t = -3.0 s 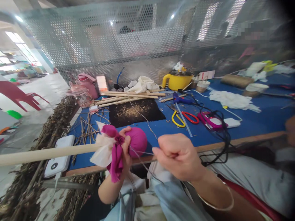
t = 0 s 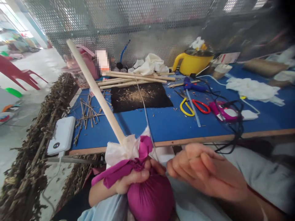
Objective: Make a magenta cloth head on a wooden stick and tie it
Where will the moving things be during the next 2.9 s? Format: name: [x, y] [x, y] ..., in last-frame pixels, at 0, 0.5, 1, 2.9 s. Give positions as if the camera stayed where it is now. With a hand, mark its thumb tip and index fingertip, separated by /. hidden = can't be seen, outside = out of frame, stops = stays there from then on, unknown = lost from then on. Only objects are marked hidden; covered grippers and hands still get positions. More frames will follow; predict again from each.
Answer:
wooden stick with magenta cloth head: [135, 163] [134, 158] [128, 117] [149, 135]
thin grey string: [156, 153] [156, 147] [154, 139] [175, 150]
left hand: [149, 172]/[157, 176] [145, 174]/[142, 172] [128, 105]/[131, 111] [164, 130]/[161, 138]
right hand: [203, 160]/[207, 178] [183, 133]/[187, 149] [161, 132]/[156, 143] [181, 173]/[199, 185]

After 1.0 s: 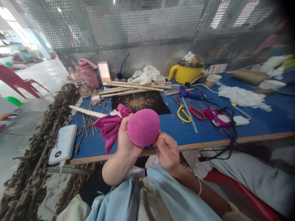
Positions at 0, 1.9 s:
wooden stick with magenta cloth head: [129, 124] [149, 141]
thin grey string: [154, 144] [174, 155]
left hand: [129, 113]/[132, 119] [163, 136]/[160, 144]
right hand: [160, 138]/[156, 148] [180, 176]/[197, 188]

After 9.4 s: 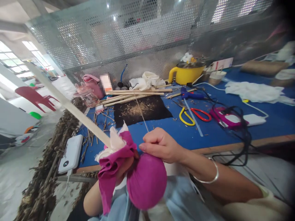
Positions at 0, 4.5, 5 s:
wooden stick with magenta cloth head: [122, 157] hidden [131, 135]
thin grey string: [147, 129] [165, 127] [143, 141]
right hand: [140, 147]/[160, 150] [163, 137]/[185, 151] [159, 130]/[164, 140]

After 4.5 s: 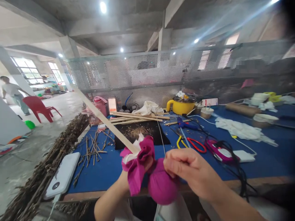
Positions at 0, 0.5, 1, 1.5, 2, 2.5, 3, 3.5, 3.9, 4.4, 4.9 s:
wooden stick with magenta cloth head: hidden [134, 156] [136, 157] [138, 157] stops
thin grey string: [164, 152] [144, 163] [151, 144] [145, 153] [140, 162] [139, 163] [137, 162] [139, 159] [140, 163] stops
right hand: [163, 160]/[180, 176] [159, 154]/[163, 165] [148, 191]/[148, 194] unknown

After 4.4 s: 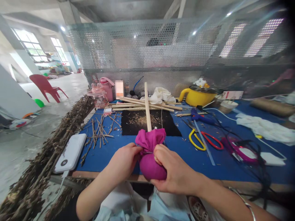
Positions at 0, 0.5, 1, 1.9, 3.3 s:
thin grey string: [147, 152] [148, 153] [152, 151] [146, 154] [165, 144]
left hand: [139, 153]/[146, 154] [147, 155]/[147, 161] [150, 157]/[151, 162] [145, 156]/[145, 159] [147, 154]/[145, 147]
right hand: [158, 176]/[161, 167] [156, 179]/[153, 169] [153, 177]/[151, 164] [151, 175]/[147, 167] [143, 175]/[144, 178]

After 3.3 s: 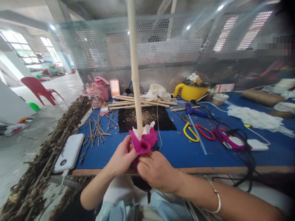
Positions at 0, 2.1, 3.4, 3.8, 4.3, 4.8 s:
wooden stick with magenta cloth head: [142, 140] [141, 149] [137, 170] [142, 157] [146, 168] [149, 165]
thin grey string: [159, 138] [161, 117] [163, 147] [163, 146] [139, 157] [139, 152]
left hand: [143, 148]/[141, 142] [140, 149]/[137, 152] [213, 58]/[199, 77] [137, 153]/[137, 155] [140, 175]/[144, 162] [146, 152]/[140, 170]
right hand: [140, 167]/[141, 171] [136, 127]/[150, 139] [137, 154]/[135, 156] [143, 163]/[141, 166] [146, 165]/[155, 172] [163, 165]/[167, 174]

